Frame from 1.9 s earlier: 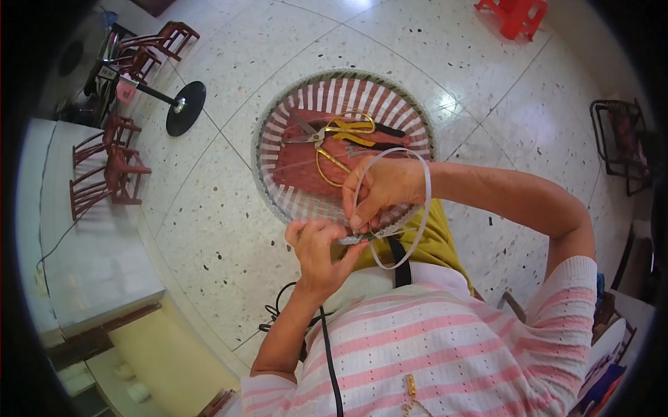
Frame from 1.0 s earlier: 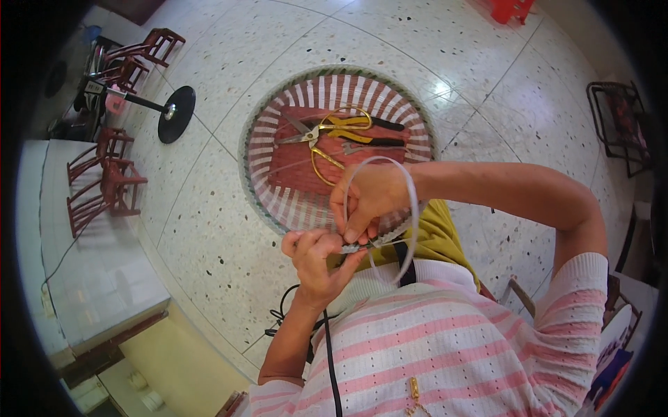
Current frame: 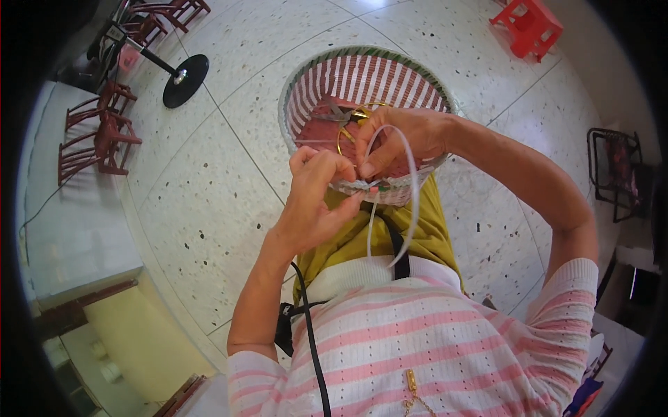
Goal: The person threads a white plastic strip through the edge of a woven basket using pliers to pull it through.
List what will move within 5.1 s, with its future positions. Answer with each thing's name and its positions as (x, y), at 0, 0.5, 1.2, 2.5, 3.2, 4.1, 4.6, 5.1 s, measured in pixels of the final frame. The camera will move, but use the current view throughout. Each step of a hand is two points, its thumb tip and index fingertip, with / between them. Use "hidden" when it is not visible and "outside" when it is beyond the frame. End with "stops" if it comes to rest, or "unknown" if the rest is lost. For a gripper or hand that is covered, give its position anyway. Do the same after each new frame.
white plastic strip: (413, 175) (430, 164) (410, 189) (322, 199) (359, 113) (360, 140) (496, 240) (574, 65)
left hand: (355, 196)/(349, 178) (367, 192)/(349, 178) (364, 190)/(348, 176) (350, 184)/(344, 166) (367, 186)/(358, 170) (378, 175)/(354, 155) (384, 164)/(377, 144) (371, 159)/(370, 157)
right hand: (365, 176)/(363, 173) (370, 177)/(368, 174) (367, 174)/(364, 173) (366, 158)/(368, 153) (391, 186)/(389, 180) (401, 237)/(397, 236) unknown

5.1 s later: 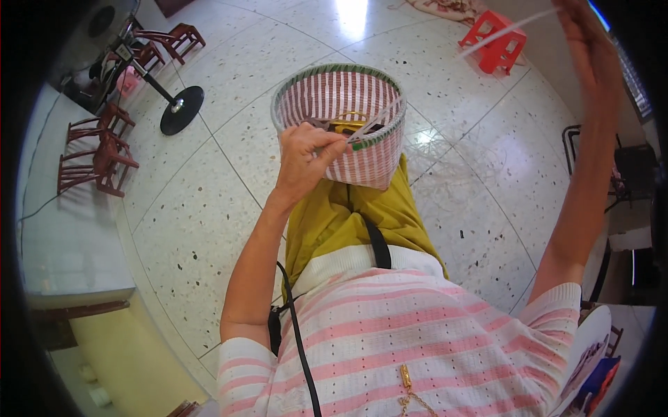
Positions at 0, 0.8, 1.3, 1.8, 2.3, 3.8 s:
white plastic strip: (491, 39) (341, 139) (373, 95) (368, 85) (332, 132) (407, 119)
left hand: (344, 147)/(344, 147) (349, 151)/(342, 156) (344, 155)/(338, 161) (347, 162)/(343, 157) (340, 137)/(347, 149) (349, 165)/(345, 154)

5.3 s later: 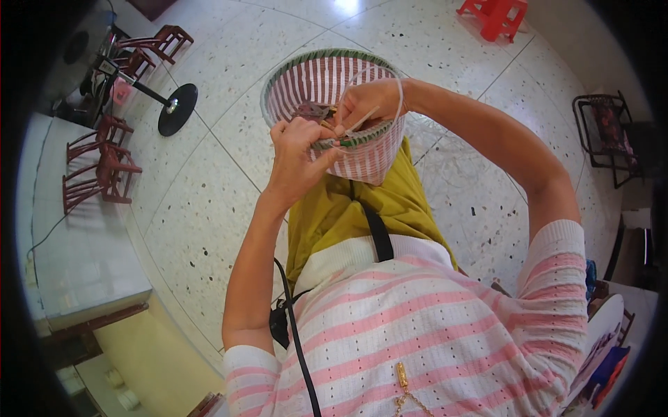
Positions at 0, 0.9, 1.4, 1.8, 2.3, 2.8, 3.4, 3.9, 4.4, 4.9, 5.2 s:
white plastic strip: (397, 79) (350, 49) (388, 196) (373, 131) (330, 51) (293, 151) (351, 134) (358, 143) (350, 114) (337, 105) (318, 98)
left hand: (342, 154)/(331, 141) (338, 144)/(331, 134) (334, 139)/(330, 135) (351, 145)/(342, 137) (356, 159)/(344, 151) (349, 172)/(333, 156) (353, 192)/(329, 177) (354, 194)/(331, 178) (348, 177)/(327, 161) (343, 166)/(323, 149) (338, 154)/(316, 137)
right hand: (337, 137)/(341, 142) (353, 152)/(352, 145) (478, 251)/(484, 239) unknown

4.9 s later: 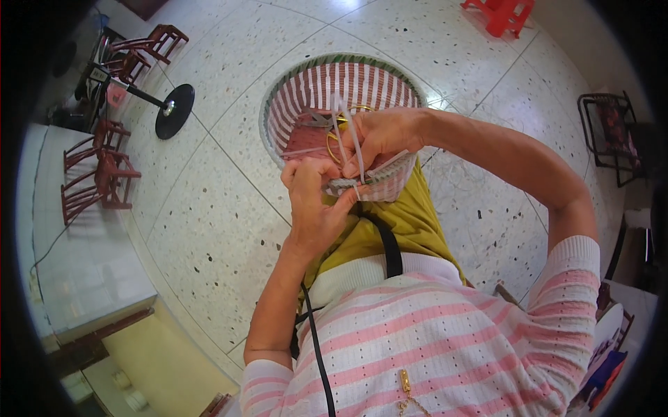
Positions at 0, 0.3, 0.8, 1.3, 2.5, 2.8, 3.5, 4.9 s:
white plastic strip: (350, 123) (329, 114) (337, 127) (423, 249) (361, 110) (362, 115) (350, 127) (374, 197)
left hand: (356, 189)/(335, 173) (351, 175)/(328, 160) (353, 165)/(331, 152) (363, 163)/(345, 144) (355, 181)/(343, 169) (350, 177)/(339, 166) (352, 176)/(336, 160) (362, 188)/(345, 178)
right hand: (351, 176)/(348, 178) (372, 125)/(370, 115) (373, 191)/(368, 186) (545, 366)/(549, 368) (335, 140)/(333, 140) (350, 160)/(343, 161) (370, 140)/(375, 134) outside

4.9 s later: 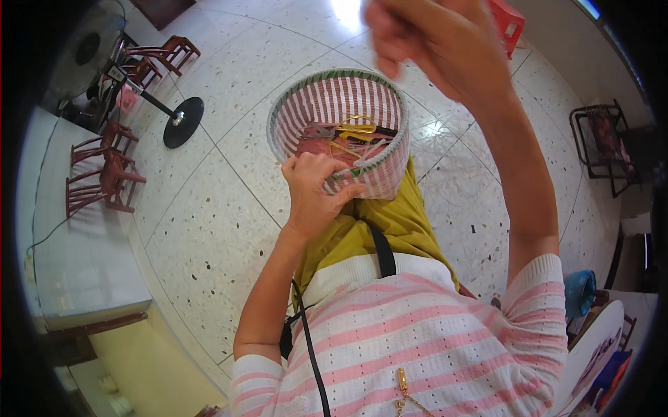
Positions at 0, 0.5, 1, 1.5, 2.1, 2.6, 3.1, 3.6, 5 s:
red and white woven basket: (338, 132) (339, 133) (342, 137) (344, 143) (343, 147) (346, 136) (345, 132) stops
white plastic strip: (367, 158) (344, 120) (371, 167) (380, 185) (377, 197) (388, 173) (353, 179) (360, 180) (348, 185)
left hand: (360, 182)/(345, 173) (360, 190)/(344, 181) (362, 209)/(347, 199) (365, 225)/(346, 214) (367, 229)/(348, 220) (368, 212)/(349, 201) (355, 204)/(348, 191) (352, 200)/(345, 189) (350, 201)/(338, 188)
right hand: outside (311, 84)/(301, 88) (356, 179)/(351, 179) (357, 203)/(356, 203) (357, 212)/(354, 212) (359, 198)/(359, 201) (357, 185)/(358, 187) (355, 186)/(353, 185) (350, 185)/(350, 183)

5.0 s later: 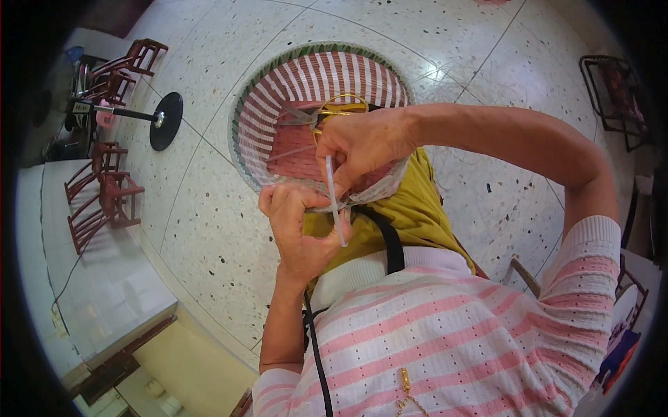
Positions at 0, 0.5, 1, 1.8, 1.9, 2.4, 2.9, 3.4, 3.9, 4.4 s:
white plastic strip: (334, 198) (343, 197) (336, 198) (341, 196) (346, 192) (355, 183) (348, 184) (339, 188) (327, 195) (325, 196)

